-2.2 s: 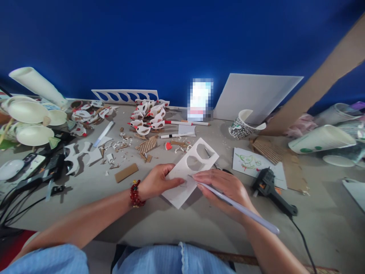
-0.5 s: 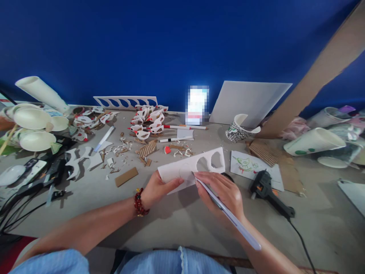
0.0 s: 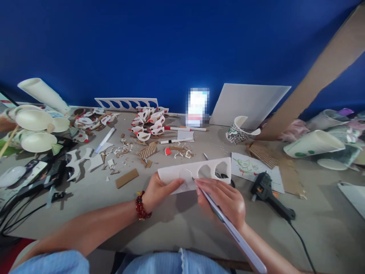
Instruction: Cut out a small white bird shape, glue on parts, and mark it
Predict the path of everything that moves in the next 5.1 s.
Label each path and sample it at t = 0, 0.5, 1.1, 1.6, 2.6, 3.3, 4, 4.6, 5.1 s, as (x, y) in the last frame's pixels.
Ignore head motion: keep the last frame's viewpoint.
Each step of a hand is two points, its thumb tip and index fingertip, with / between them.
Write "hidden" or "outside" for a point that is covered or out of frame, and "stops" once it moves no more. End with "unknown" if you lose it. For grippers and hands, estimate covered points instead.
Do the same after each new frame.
white foam board strip with cut-outs: (195, 174) (189, 169) (188, 169) (188, 169) (192, 169) (189, 171) (185, 170) stops
lavender craft knife: (227, 222) (227, 215) (224, 209) (227, 209) (228, 214) (223, 218) (227, 220) (221, 216) (220, 217)
left hand: (184, 179)/(183, 174) (179, 175)/(180, 168) (179, 175)/(179, 168) (180, 175)/(181, 169) (181, 183)/(184, 178) (183, 181)/(183, 175) (180, 174)/(180, 167) stops

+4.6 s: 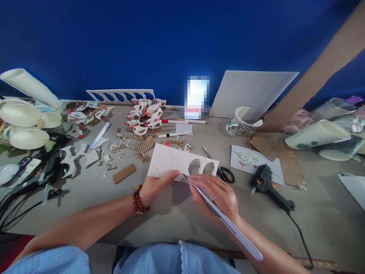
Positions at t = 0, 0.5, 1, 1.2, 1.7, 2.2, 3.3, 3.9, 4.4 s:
white foam board strip with cut-outs: (183, 164) (183, 165) (183, 166) (182, 166) (183, 167) hidden (178, 151) (176, 140) (164, 136)
lavender craft knife: (221, 215) (219, 215) (216, 215) (214, 216) (214, 216) (253, 204) (216, 145) stops
right hand: (197, 189)/(189, 185) (195, 188)/(188, 185) (194, 187)/(186, 184) (191, 187)/(185, 185) (192, 188)/(184, 186) (224, 172)/(221, 164) (192, 161)/(186, 162) (196, 160)/(193, 155) (176, 199)/(172, 166)

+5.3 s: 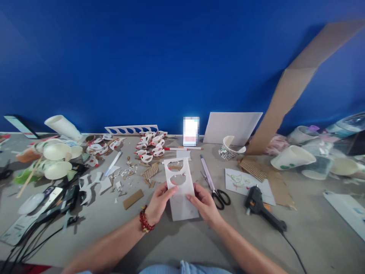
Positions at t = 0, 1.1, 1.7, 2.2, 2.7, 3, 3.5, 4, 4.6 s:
white foam board strip with cut-outs: (181, 188) (180, 189) (184, 184) (182, 181) (182, 182) (181, 181) (180, 181) (183, 183) (187, 206)
small white foam bird shape: hidden hidden (186, 194) (183, 191) (182, 190) (182, 189) (181, 188) (183, 189) (185, 191)
left hand: (176, 188)/(177, 188) (177, 191)/(178, 195) (181, 197)/(185, 190) (180, 195)/(181, 188) (179, 192)/(179, 187) (178, 190)/(178, 186) (178, 189)/(179, 184) (180, 191)/(180, 187) (178, 196)/(174, 179)
right hand: (188, 195)/(186, 192) (185, 201)/(183, 198) (189, 195)/(188, 189) (194, 190)/(196, 192) (190, 193)/(190, 193) (190, 193)/(188, 191) (192, 195)/(197, 178) (193, 191)/(192, 190) (194, 188)/(194, 189)

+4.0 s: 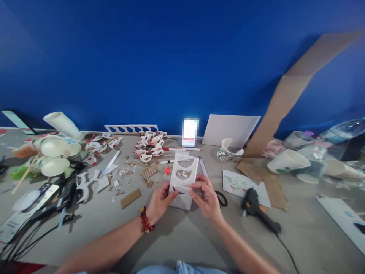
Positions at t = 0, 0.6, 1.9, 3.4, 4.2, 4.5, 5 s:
white foam board strip with cut-outs: (183, 181) (186, 194) stops
black-handled scissors: (216, 194) (216, 194) (216, 194) (218, 188) (200, 185) (197, 186) (197, 189)
small white foam bird shape: (182, 189) (184, 190) (165, 182) (172, 188) (183, 197) (184, 198) (175, 189)
left hand: (178, 191)/(179, 187) (176, 195)/(173, 178) (163, 181)/(163, 179) (172, 190)/(169, 189) (173, 203)/(181, 202) (178, 203)/(180, 192) (171, 189)/(171, 188)
right hand: (191, 191)/(190, 190) (193, 188)/(193, 189) (183, 210)/(177, 201) (220, 192)/(221, 192) (191, 196)/(196, 191) (190, 196)/(197, 191) (194, 194)/(197, 191)

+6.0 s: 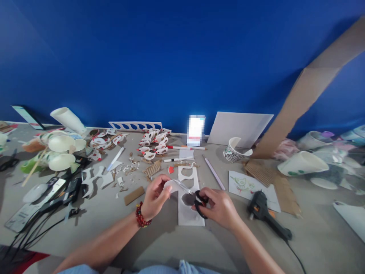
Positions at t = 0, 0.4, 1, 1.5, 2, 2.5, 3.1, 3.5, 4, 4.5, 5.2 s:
black-handled scissors: (193, 194) (193, 195) (195, 194) (196, 195) (198, 196) (197, 197) (199, 198) (201, 195) (196, 198) stops
left hand: (171, 185)/(171, 185) (171, 186)/(171, 185) (171, 186)/(172, 185) (172, 188)/(173, 186) (173, 188)/(174, 188) (173, 188)/(175, 188) (174, 189)/(175, 190) (175, 189)/(175, 192) (176, 190)/(177, 188) stops
right hand: (196, 205)/(201, 202) (197, 205)/(203, 204) (199, 206)/(205, 202) (199, 205)/(207, 204) (202, 205)/(209, 203) (204, 206)/(210, 205) (206, 207)/(212, 207) (203, 205)/(211, 202) (202, 209)/(208, 207) (200, 206)/(207, 206) (200, 207)/(208, 206)

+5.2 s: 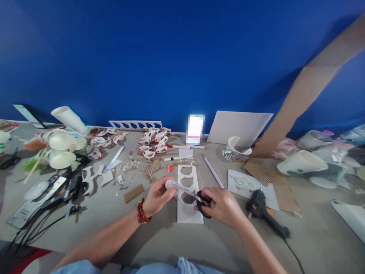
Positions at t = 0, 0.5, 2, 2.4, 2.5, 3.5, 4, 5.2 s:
left hand: (176, 189)/(176, 188) (177, 190)/(176, 188) (176, 191)/(175, 193) (176, 193)/(177, 192) (176, 193)/(177, 193) (178, 193)/(176, 198) (178, 193)/(174, 199) (179, 193)/(179, 198)

